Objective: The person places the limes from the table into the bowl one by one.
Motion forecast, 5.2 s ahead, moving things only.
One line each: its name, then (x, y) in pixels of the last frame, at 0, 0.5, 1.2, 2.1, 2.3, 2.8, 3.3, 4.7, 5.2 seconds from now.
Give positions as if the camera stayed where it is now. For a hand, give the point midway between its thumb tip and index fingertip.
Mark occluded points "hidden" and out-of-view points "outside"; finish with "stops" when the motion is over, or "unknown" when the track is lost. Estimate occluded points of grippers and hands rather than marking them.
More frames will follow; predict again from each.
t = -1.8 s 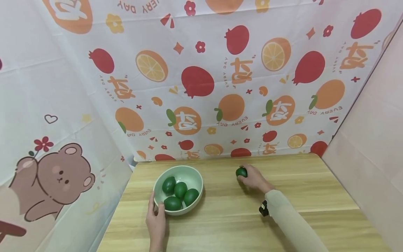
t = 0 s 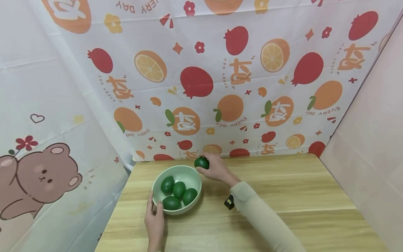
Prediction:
dark green lime: (201, 164) (194, 170) (189, 175) (187, 180) (187, 179) (186, 179) (186, 180) stops
right hand: (187, 163) (179, 171) (175, 173) (173, 179) (173, 178) (173, 177) (173, 179) stops

